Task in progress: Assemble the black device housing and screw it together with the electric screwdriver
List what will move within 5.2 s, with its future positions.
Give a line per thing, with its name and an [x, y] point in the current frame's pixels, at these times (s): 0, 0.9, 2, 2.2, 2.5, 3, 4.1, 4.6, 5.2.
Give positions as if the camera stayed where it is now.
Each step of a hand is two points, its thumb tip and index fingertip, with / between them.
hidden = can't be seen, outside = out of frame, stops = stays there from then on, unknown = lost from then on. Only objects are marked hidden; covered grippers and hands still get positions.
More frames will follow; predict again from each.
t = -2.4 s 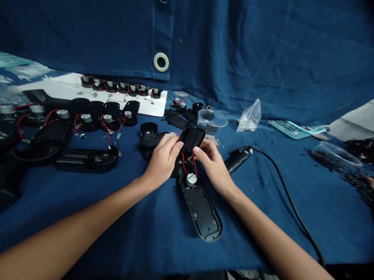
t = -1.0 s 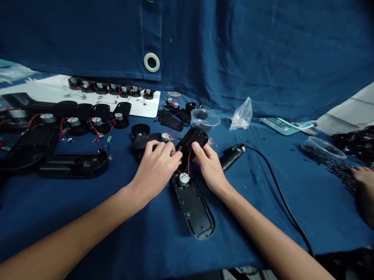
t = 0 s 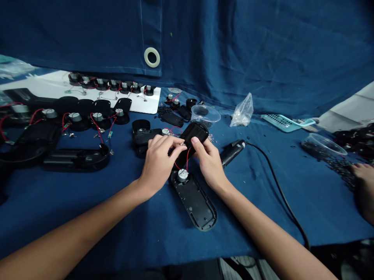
right hand: [194, 139]/[189, 140] [189, 144]/[187, 142] [186, 146]/[185, 143] [186, 147]/[185, 143] [186, 147]/[185, 144] [185, 149]/[184, 147] [188, 145]/[191, 134] [185, 149]/[190, 137] [186, 147]/[188, 137]

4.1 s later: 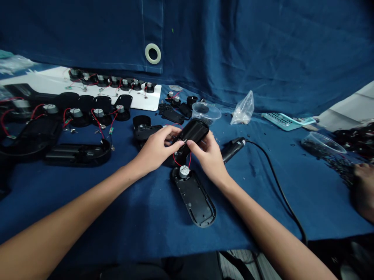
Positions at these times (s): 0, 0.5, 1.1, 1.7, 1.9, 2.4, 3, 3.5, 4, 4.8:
left hand: [183, 143]/[183, 134] [182, 144]/[183, 138] [181, 142]/[182, 137] [183, 143]/[181, 147] [183, 143]/[182, 146] [181, 142]/[182, 143] [181, 138]/[180, 144] [182, 140]/[185, 140] [182, 140]/[182, 144] [183, 141]/[184, 144]
right hand: [189, 141]/[192, 130] [186, 145]/[191, 133] [187, 143]/[190, 133] [189, 139]/[190, 134] [193, 136]/[192, 130] [197, 134]/[193, 129] [195, 134]/[191, 130] [188, 141]/[185, 136] [187, 142]/[185, 137] [187, 141]/[186, 141]

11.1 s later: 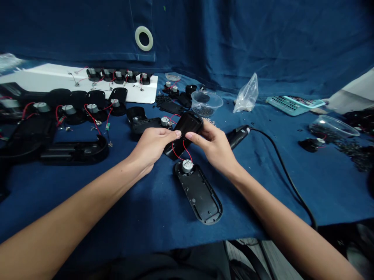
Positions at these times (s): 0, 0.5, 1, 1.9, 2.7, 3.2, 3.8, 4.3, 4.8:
left hand: [186, 132]/[181, 138] [182, 132]/[181, 139] [176, 133]/[176, 125] [185, 138]/[187, 131] stops

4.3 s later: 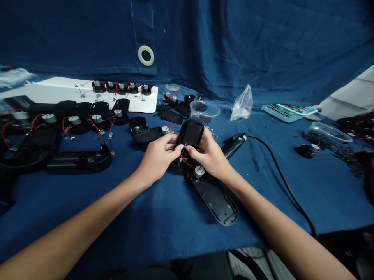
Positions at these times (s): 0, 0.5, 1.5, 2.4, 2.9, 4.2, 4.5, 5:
left hand: [184, 148]/[184, 143] [184, 148]/[184, 142] [182, 146]/[180, 138] [181, 151]/[181, 151] [177, 139]/[176, 132] [181, 147]/[179, 143] stops
right hand: [186, 148]/[188, 131] [188, 148]/[187, 130] [186, 146]/[185, 133] [191, 137]/[187, 141] [194, 135]/[189, 134] [186, 148]/[188, 131] [186, 148]/[188, 132] [186, 149]/[188, 135]

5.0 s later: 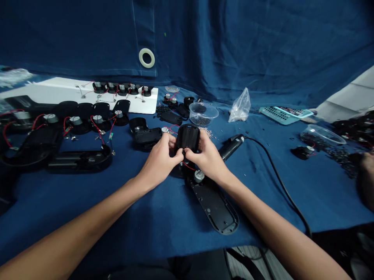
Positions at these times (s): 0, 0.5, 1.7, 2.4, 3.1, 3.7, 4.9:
black housing shell with battery compartment: [185, 146] [185, 147] [183, 161] [182, 161] [182, 164] [182, 161] [185, 153]
left hand: [181, 150]/[178, 145] [181, 150]/[181, 142] [177, 154]/[178, 156] [181, 153]/[179, 154] [187, 154]/[188, 156] [186, 152]/[188, 153] [180, 146]/[182, 143]
right hand: [185, 150]/[187, 136] [191, 137]/[187, 137] [184, 146]/[188, 149] [183, 147]/[188, 150] [187, 146]/[188, 150] [187, 148]/[189, 150] [189, 141]/[192, 139]

